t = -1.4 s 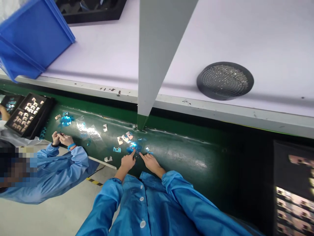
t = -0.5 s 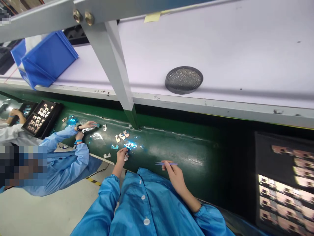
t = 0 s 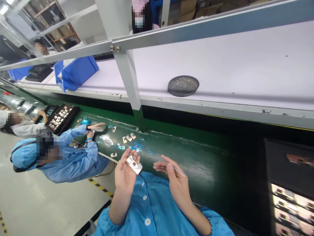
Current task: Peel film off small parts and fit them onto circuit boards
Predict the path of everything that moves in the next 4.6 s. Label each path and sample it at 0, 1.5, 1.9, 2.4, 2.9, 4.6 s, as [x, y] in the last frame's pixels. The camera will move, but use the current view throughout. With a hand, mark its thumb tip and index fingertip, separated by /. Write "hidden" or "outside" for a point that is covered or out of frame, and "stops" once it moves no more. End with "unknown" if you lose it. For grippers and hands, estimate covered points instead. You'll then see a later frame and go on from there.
small circuit board: [134, 165] [157, 222] [158, 220] [150, 219] [130, 223] outside
purple tweezers: [168, 165] [184, 217] [183, 213] [190, 218] outside hidden
left hand: [126, 156]/[129, 150] [150, 229]/[149, 215] [151, 230]/[147, 216] outside/[145, 233] outside outside/[117, 226]
right hand: [167, 164]/[160, 160] [164, 224]/[162, 201] [165, 220]/[161, 199] [183, 219]/[169, 208] outside unknown

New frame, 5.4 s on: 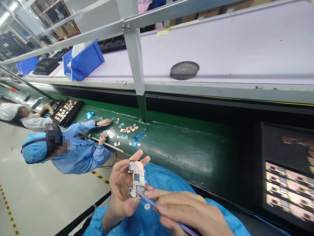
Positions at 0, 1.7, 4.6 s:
small circuit board: [137, 179] [146, 182] hidden
left hand: [142, 202]/[130, 164] [150, 209]/[137, 162] unknown

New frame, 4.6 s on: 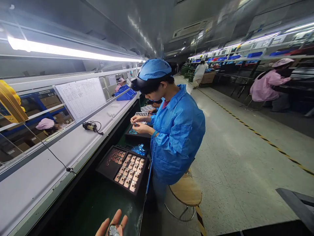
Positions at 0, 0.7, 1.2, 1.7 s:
small circuit board: hidden outside outside [139, 181]
purple tweezers: hidden outside [162, 211] [156, 163]
right hand: [175, 79]/[155, 101] outside [154, 213]/[156, 224] [150, 162]/[151, 170]

